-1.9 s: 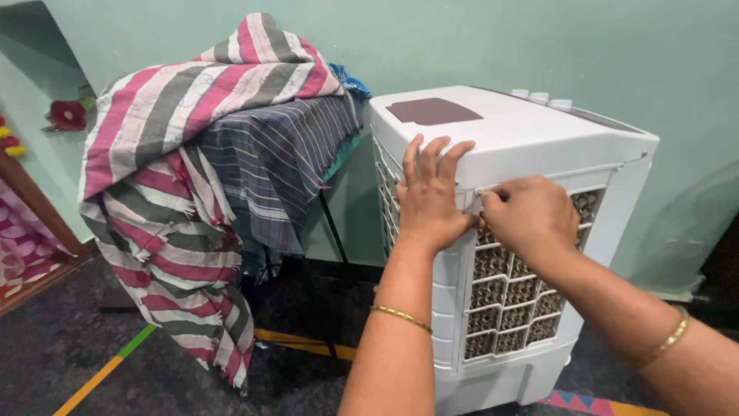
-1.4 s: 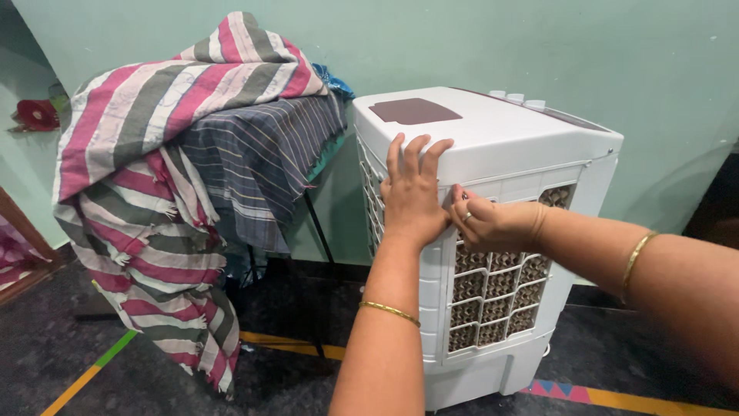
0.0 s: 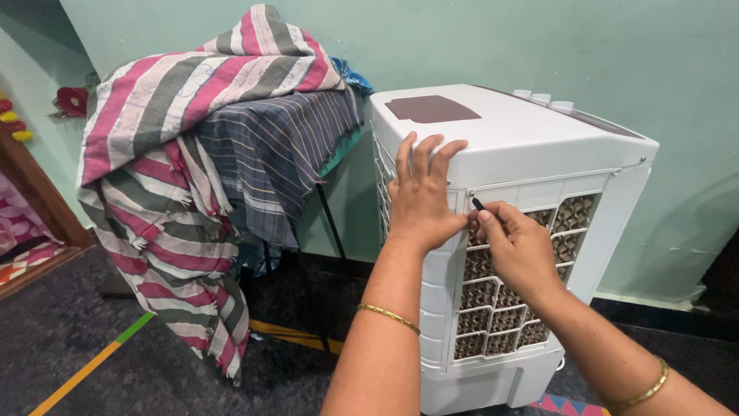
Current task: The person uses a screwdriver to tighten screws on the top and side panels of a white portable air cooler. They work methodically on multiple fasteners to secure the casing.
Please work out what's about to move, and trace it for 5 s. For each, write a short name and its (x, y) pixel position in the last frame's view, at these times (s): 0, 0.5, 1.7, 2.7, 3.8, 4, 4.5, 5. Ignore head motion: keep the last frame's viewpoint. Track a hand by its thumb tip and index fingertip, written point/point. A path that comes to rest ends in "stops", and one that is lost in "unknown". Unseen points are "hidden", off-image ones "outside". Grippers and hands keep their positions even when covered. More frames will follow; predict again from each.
left hand: (472, 219)/(462, 144) (468, 213)/(460, 145) (465, 218)/(461, 145) (467, 223)/(466, 143) (476, 188)/(471, 191) (475, 191)/(474, 196) (476, 192)/(475, 203) (482, 197)/(468, 214)
right hand: (483, 215)/(474, 216) (475, 205)/(462, 212) (481, 216)/(468, 216) (487, 208)/(488, 206) (477, 206)/(485, 209) (519, 185)/(487, 215) (481, 211)/(475, 211) (477, 220)/(483, 222)

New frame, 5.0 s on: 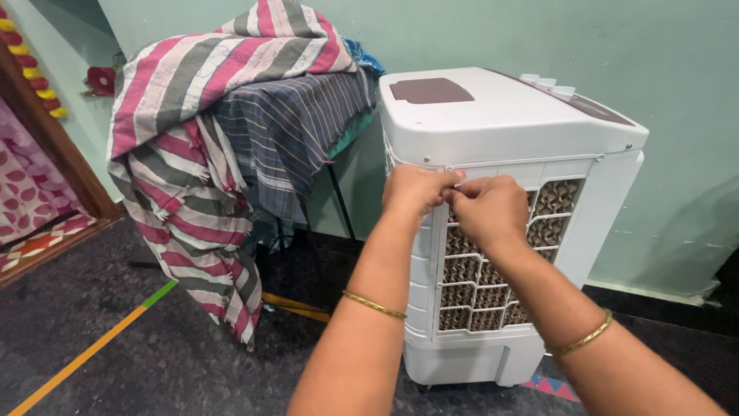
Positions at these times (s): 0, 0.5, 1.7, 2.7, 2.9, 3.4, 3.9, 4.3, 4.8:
small black screwdriver tool: (453, 188) hidden hidden outside outside outside outside outside outside
left hand: (459, 176)/(447, 192) (448, 179)/(448, 181) (430, 171)/(441, 168) (722, 248)/(713, 226) outside outside outside outside outside
right hand: (454, 198)/(460, 200) (456, 188)/(450, 200) (507, 228)/(511, 216) outside/(737, 219) outside outside outside outside outside

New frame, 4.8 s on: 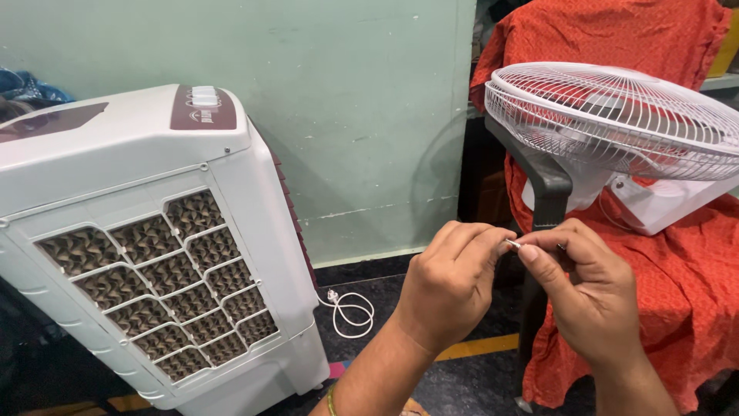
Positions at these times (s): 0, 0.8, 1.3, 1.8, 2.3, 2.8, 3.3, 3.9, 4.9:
small black screwdriver tool: (559, 251) (563, 241) (567, 241) (624, 249) (659, 254) hidden hidden hidden hidden
small silver screw: (514, 244) (525, 249) (521, 243) (520, 233) (594, 249) hidden hidden hidden hidden
left hand: (501, 245)/(506, 234) (514, 252)/(517, 236) (514, 248)/(511, 233) (516, 240)/(515, 230) (593, 253)/(590, 251) (586, 280)/(590, 278) (530, 256)/(529, 253) (187, 266)/(178, 251) (92, 263)/outside
right hand: (526, 253)/(521, 247) (545, 241)/(535, 253) (548, 241)/(535, 255) (530, 249)/(545, 244) (634, 245)/(634, 250) (627, 255)/(616, 256) (556, 210)/(545, 210) (232, 299)/(245, 291) (106, 239)/(128, 246)

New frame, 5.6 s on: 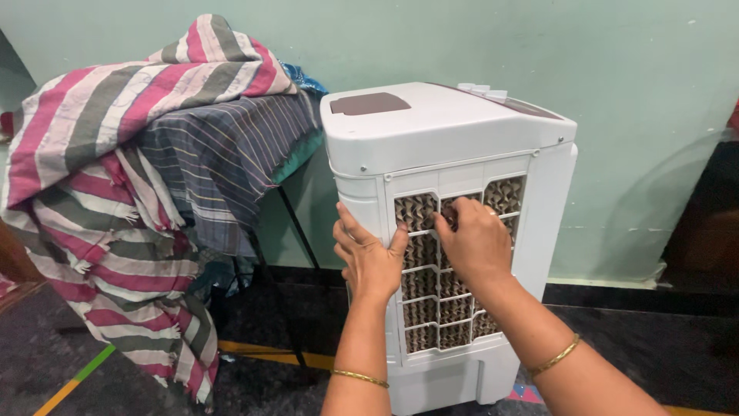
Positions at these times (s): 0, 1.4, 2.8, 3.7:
left hand: (407, 227)/(335, 205) (409, 322)/(337, 259) (400, 248)/(338, 231) (382, 239)/(342, 234)
right hand: (437, 218)/(454, 219) (447, 279)/(446, 271) (419, 225)/(449, 217) (434, 223)/(448, 224)

